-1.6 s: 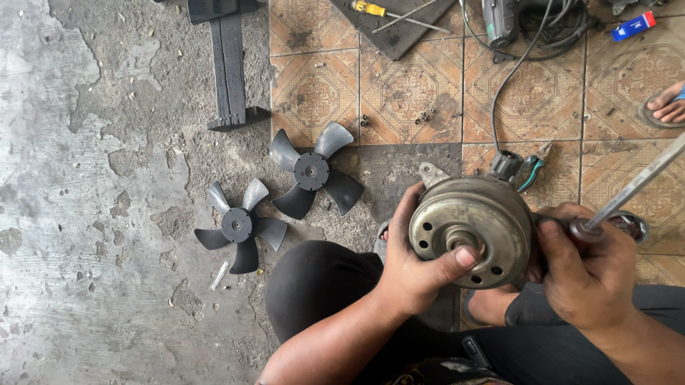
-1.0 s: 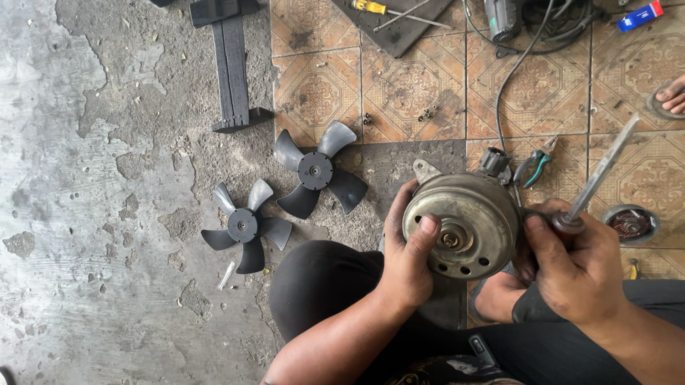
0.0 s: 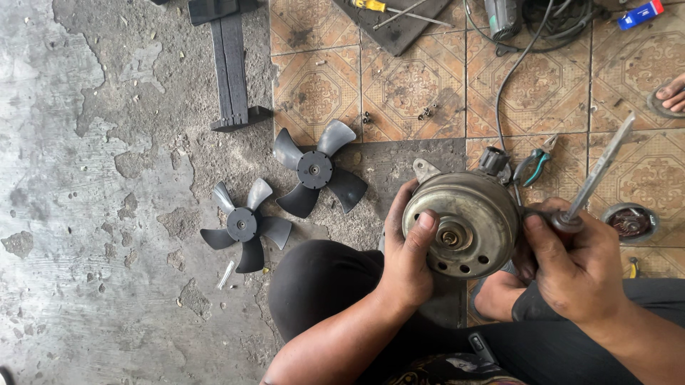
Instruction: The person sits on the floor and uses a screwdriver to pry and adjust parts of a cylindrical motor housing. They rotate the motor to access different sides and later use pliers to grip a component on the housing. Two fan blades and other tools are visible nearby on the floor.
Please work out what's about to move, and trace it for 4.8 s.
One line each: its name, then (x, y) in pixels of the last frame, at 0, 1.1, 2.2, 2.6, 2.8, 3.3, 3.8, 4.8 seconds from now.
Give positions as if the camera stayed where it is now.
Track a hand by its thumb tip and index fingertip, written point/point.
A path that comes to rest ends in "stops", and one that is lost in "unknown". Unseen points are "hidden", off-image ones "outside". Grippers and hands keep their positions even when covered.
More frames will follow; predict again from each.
large flathead screwdriver with dark red handle: (574, 212) (568, 212) (565, 212) (560, 211) (560, 211) (557, 211) stops
left hand: (427, 219)/(423, 180) (423, 218)/(419, 182) (422, 213)/(419, 181) (418, 212)/(420, 180) stops
right hand: (530, 224)/(523, 237) (529, 222)/(521, 235) (527, 225)/(519, 231) (523, 225)/(514, 225) stops

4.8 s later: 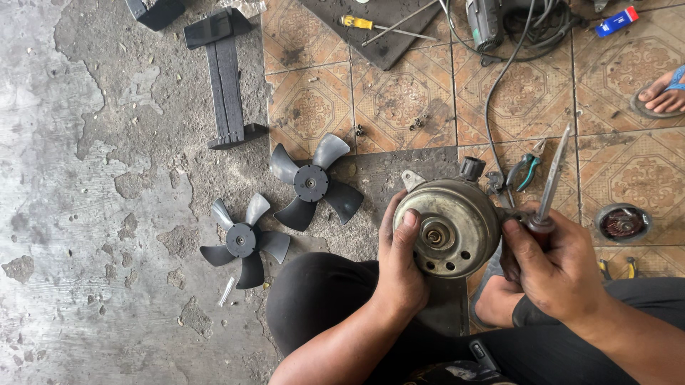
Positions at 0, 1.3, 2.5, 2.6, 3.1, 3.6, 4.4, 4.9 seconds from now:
round metal fan motor: (446, 226) (447, 225) (448, 224) (448, 224) (448, 224) (447, 224) (448, 222) (420, 200)
large flathead screwdriver with dark red handle: (543, 214) (542, 213) (541, 212) (541, 212) (541, 213) (540, 213) (540, 211) (505, 222)
left hand: (408, 216)/(414, 190) (409, 214)/(416, 189) (409, 214)/(418, 189) (409, 214)/(418, 189) (409, 214)/(421, 190) (410, 212)/(425, 191) (411, 211)/(427, 192) (380, 195)/(393, 177)
right hand: (510, 230)/(503, 234) (510, 229)/(503, 233) (511, 229)/(504, 231) (511, 227)/(503, 231) (510, 228)/(504, 235) (509, 228)/(504, 233) (509, 226)/(506, 235) (495, 252)/(500, 231)

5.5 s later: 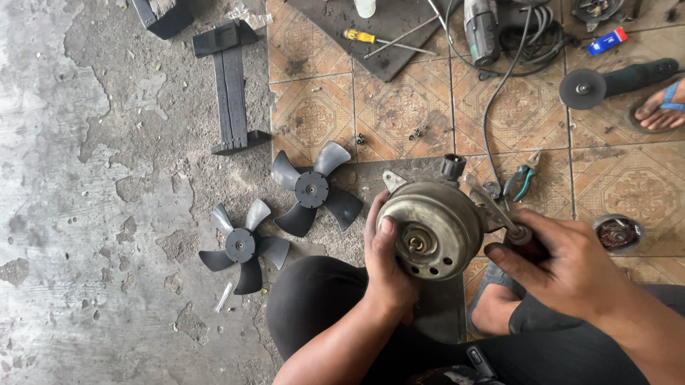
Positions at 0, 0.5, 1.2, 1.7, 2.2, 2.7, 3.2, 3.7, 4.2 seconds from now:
round metal fan motor: (431, 227) (423, 224) (440, 241) (476, 233) (463, 233) (453, 221) (396, 213) (362, 211) (373, 184)
large flathead screwdriver with dark red handle: (511, 226) (497, 214) (527, 206) (572, 228) (556, 281) (514, 298) (493, 253) (485, 222) (491, 216)
left hand: (383, 224)/(393, 191) (379, 229)/(381, 189) (401, 272)/(379, 210) (436, 256)/(455, 191) (422, 227)/(467, 206) (397, 215)/(461, 203) (335, 210)/(371, 153) (283, 222)/(335, 152) (333, 205)/(371, 152)
right hand: (492, 255)/(500, 223) (479, 240)/(483, 241) (499, 236)/(470, 216) (531, 236)/(515, 206) (493, 264)/(505, 237) (482, 270)/(483, 250) (474, 274)/(475, 244) (493, 251)/(493, 220) (492, 246)/(493, 222)

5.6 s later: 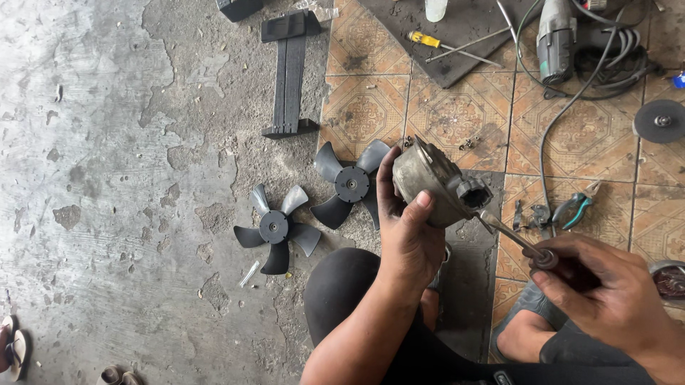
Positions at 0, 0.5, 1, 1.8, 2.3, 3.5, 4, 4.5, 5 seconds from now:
round metal fan motor: (433, 184) (430, 183) (447, 193) (498, 251) (503, 239) (496, 239) (497, 238) (493, 237) (492, 233)
large flathead screwdriver with dark red handle: (537, 253) (533, 259) (554, 249) (590, 291) (595, 255) (588, 252) (585, 250) (577, 245) (575, 243)
left hand: (426, 196)/(395, 151) (423, 195)/(393, 150) (388, 187)/(451, 166) (427, 199)/(511, 207) (446, 236)/(473, 192) (502, 282)/(475, 195) (500, 280)/(473, 195) (490, 278)/(470, 192) (489, 274)/(470, 191)
right hand: (538, 278)/(543, 251) (534, 281)/(543, 253) (533, 271)/(551, 234) (535, 303)/(556, 255) (538, 289)/(551, 244) (530, 289)/(549, 247) (528, 291)/(547, 243) (523, 287)/(539, 243) (521, 283)/(538, 239)

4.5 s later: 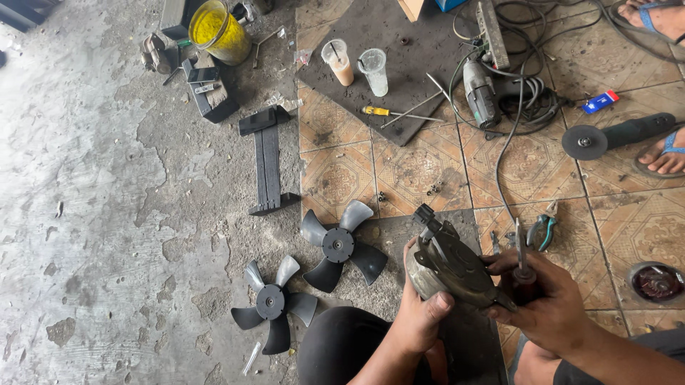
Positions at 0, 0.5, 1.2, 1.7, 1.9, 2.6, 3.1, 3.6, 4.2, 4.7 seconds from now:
round metal fan motor: (451, 269) (450, 266) (451, 268) (448, 269) (446, 269) (437, 260) (426, 254) (388, 240) (394, 239) (454, 259)
large flathead screwdriver with dark red handle: (522, 266) (521, 265) (520, 266) (518, 266) (516, 266) (510, 260) (502, 266) (480, 297) (492, 280) (524, 258)
left hand: (445, 299)/(426, 234) (443, 297)/(426, 234) (440, 292)/(426, 236) (437, 290)/(429, 237) (437, 288)/(427, 239) (419, 263)/(416, 233) (383, 250)/(429, 232) (336, 244)/(398, 221) (345, 244)/(397, 221) (404, 257)/(436, 232)
right hand: (489, 313)/(493, 270) (488, 311)/(492, 267) (487, 311)/(490, 266) (487, 311)/(490, 270) (484, 311)/(488, 270) (477, 295)/(483, 260) (492, 291)/(475, 260) (487, 315)/(486, 292) (483, 306)/(497, 290) (492, 281)/(491, 247)

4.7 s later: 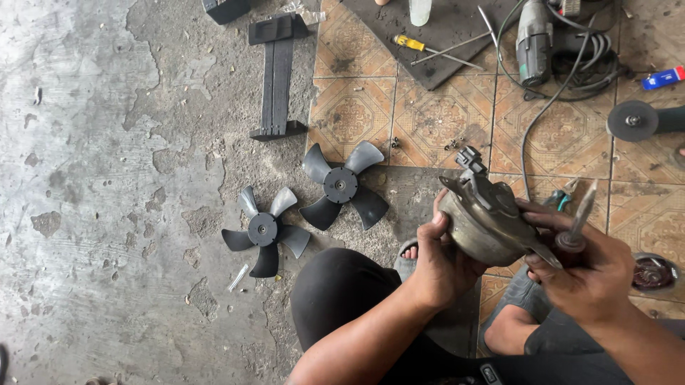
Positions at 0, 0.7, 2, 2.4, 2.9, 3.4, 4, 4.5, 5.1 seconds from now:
round metal fan motor: (487, 221) (512, 228) (463, 234) (446, 216) (399, 215) (407, 242) (412, 304) (419, 306) (434, 286)
large flathead screwdriver with dark red handle: (574, 233) (598, 220) (535, 235) (545, 240) (526, 284) (531, 296) (521, 320) (515, 319) (516, 295)
left hand: (431, 213)/(467, 187) (496, 253)/(452, 199) (418, 248)/(481, 184) (388, 227)/(451, 181) (334, 240)/(386, 168) (350, 293)/(371, 196) (362, 321)/(364, 283) (374, 314)/(379, 295) (441, 346)/(401, 252)
right hand: (528, 252)/(534, 214) (599, 236)/(546, 224) (536, 255)/(495, 258) (524, 261)/(503, 225) (529, 295)/(518, 297) (536, 313)/(525, 314) (528, 341)/(526, 340) (517, 337)/(514, 339) (514, 306)/(516, 311)

